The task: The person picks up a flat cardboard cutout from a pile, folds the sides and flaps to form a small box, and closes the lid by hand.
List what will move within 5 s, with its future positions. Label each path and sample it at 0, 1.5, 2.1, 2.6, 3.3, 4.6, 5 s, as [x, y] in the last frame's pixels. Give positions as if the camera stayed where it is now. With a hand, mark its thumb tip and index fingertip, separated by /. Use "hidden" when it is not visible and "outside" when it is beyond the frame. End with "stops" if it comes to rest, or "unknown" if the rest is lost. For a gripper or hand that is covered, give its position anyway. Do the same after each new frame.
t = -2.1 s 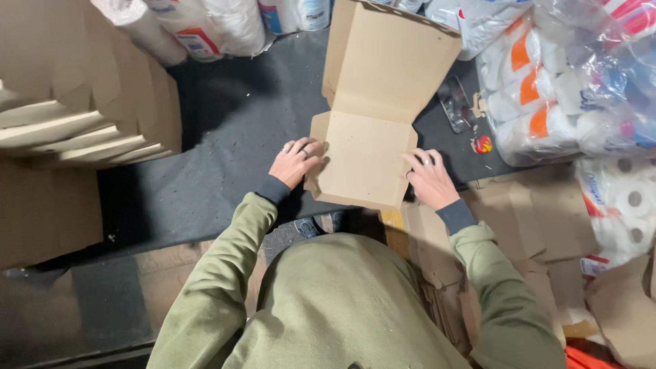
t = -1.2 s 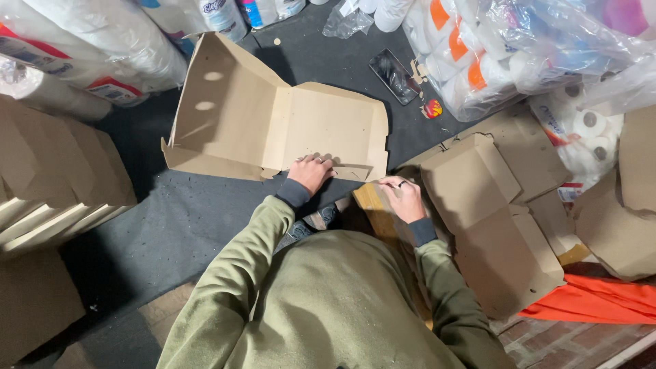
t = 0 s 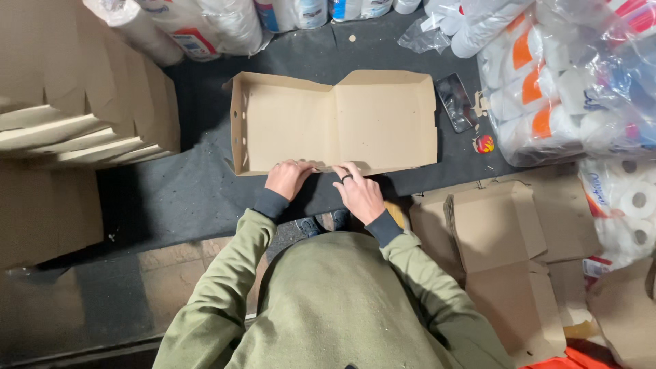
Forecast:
brown cardboard box cutout: [334, 123] [325, 108] [327, 100] [330, 97] [328, 98] [330, 97] [338, 137]
left hand: [313, 170]/[313, 167] [305, 174]/[309, 160] [347, 188]/[346, 185] [343, 188]/[338, 180] [269, 181]/[272, 180] [281, 184]/[288, 182] [282, 180]/[283, 171]
right hand: [339, 182]/[335, 169] [325, 160]/[320, 146] [363, 158]/[359, 148] [364, 190]/[366, 180] [351, 189]/[350, 177] [365, 104]/[378, 83] [388, 138]/[388, 122]

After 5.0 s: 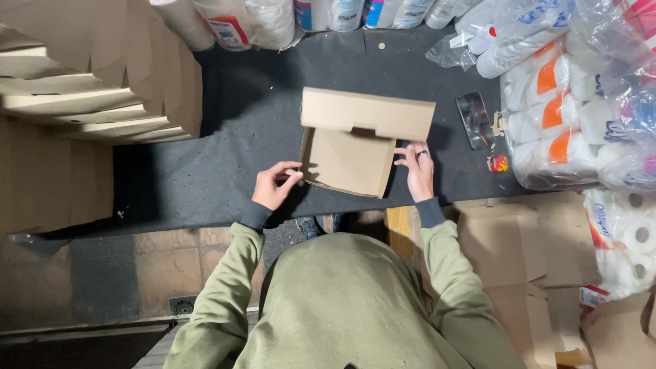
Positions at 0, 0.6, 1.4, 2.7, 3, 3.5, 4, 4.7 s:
brown cardboard box cutout: [359, 138] [350, 148] [333, 149] [151, 183] stops
brown cardboard box cutout: [502, 285] [502, 285] [502, 285] [502, 285] [502, 285] [525, 294] [573, 294] [494, 153]
left hand: [301, 174]/[303, 166] [303, 163]/[296, 168] [289, 178]/[281, 172] [206, 235]/[210, 237] [301, 226]/[294, 229] [359, 210]/[351, 207] [359, 210]/[351, 207] [339, 219]/[330, 217]
right hand: [410, 144]/[411, 129] [381, 185]/[395, 176] [357, 193]/[369, 183] [370, 211]/[368, 202] [444, 219]/[451, 220] [476, 251]/[482, 252] [525, 316]/[525, 317] [413, 231]/[410, 227]

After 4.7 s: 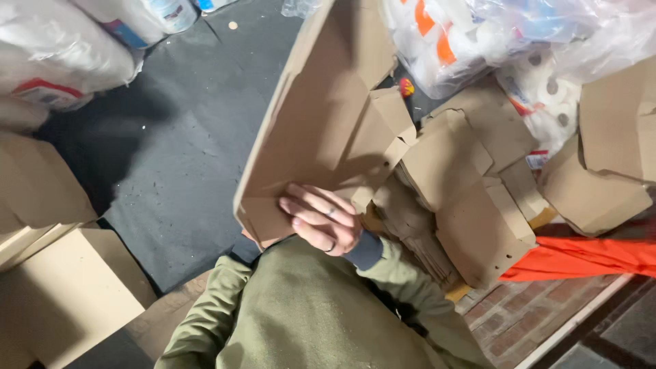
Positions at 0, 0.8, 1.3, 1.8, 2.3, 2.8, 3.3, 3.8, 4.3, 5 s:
brown cardboard box cutout: [328, 128] [272, 146] [269, 141] [266, 134] [271, 120] [267, 116] [262, 117] [262, 117] [261, 115] [290, 119]
left hand: [283, 220]/[273, 223] [280, 204]/[281, 199] [289, 181]/[287, 180] [289, 178]/[285, 176] [276, 197]/[259, 183] [213, 206]/[214, 203] [212, 210]/[214, 207] [226, 193]/[224, 189] [230, 196]/[223, 194] [253, 166]/[251, 168]
right hand: [313, 228]/[308, 227] [321, 213]/[309, 179] [315, 181]/[314, 170] [298, 181]/[301, 175] [307, 157]/[303, 157] [267, 191]/[265, 184] [254, 176]/[256, 173] [252, 178]/[255, 177] [252, 182]/[253, 182] [352, 165]/[349, 161]

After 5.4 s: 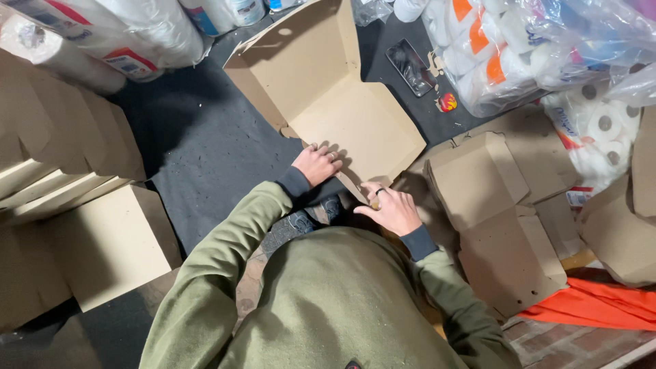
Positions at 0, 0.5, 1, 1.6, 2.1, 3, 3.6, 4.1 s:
brown cardboard box cutout: [326, 108] [301, 114] [293, 112] [291, 109] [300, 110] [286, 110] [282, 109] [277, 98]
left hand: [340, 169]/[335, 165] [351, 165]/[344, 160] [347, 159]/[340, 157] [346, 159]/[340, 157] [285, 166]/[282, 165] [276, 160]/[276, 162] [278, 164]/[279, 160] [258, 196]/[259, 185]
right hand: [361, 207]/[365, 183] [386, 182]/[387, 178] [390, 171]/[391, 167] [373, 165]/[373, 156] [374, 154]/[371, 143] [299, 160]/[295, 155] [291, 161]/[278, 138] [304, 151]/[296, 144]

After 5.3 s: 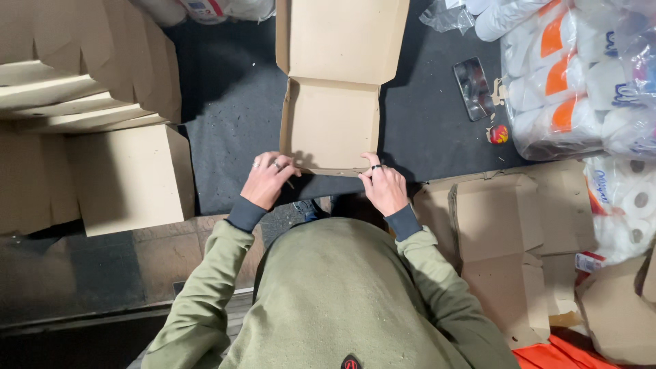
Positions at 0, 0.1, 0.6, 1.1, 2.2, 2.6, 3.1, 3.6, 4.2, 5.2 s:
brown cardboard box cutout: [334, 82] [334, 82] [332, 83] [332, 83] [334, 90] [337, 129] [328, 137] [323, 136] [149, 200] [111, 178]
left hand: [287, 175]/[296, 172] [275, 176]/[285, 174] [286, 171]/[284, 169] [293, 176]/[292, 169] [333, 184]/[320, 183] [326, 189]/[316, 184] [263, 164]/[276, 168] [287, 174]/[276, 168] [123, 262]/[126, 267] [245, 204]/[219, 219]
right hand: [360, 178]/[363, 157] [360, 178]/[362, 157] [361, 179]/[362, 162] [364, 182]/[362, 159] [394, 77]/[392, 76] [396, 120]/[397, 113] [371, 158]/[382, 149] [354, 168]/[366, 149] [278, 207]/[270, 193] [378, 202]/[379, 197]

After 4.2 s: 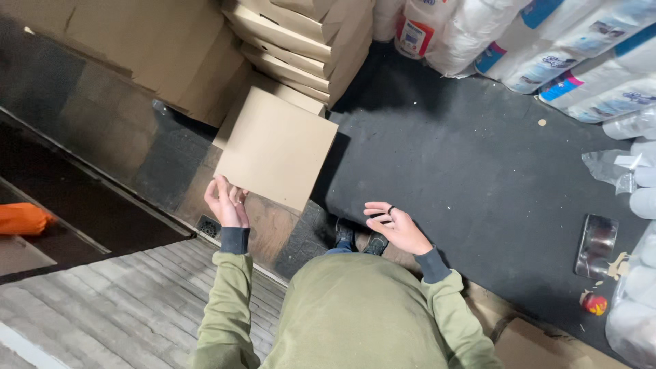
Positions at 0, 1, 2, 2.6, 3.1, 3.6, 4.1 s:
brown cardboard box cutout: [277, 148] [275, 116] stops
brown cardboard box cutout: [538, 351] [538, 351] outside outside outside [550, 177] [570, 189]
left hand: [225, 178]/[220, 182] [336, 199]/[309, 196] [424, 262]/[422, 251] [426, 257]/[424, 251] [414, 246]/[408, 239] [427, 223]/[434, 213] [457, 215]/[452, 211]
right hand: [370, 222]/[368, 206] [444, 278]/[445, 274] outside outside [442, 228]/[442, 223] [461, 251]/[472, 219] [489, 239]/[497, 228]

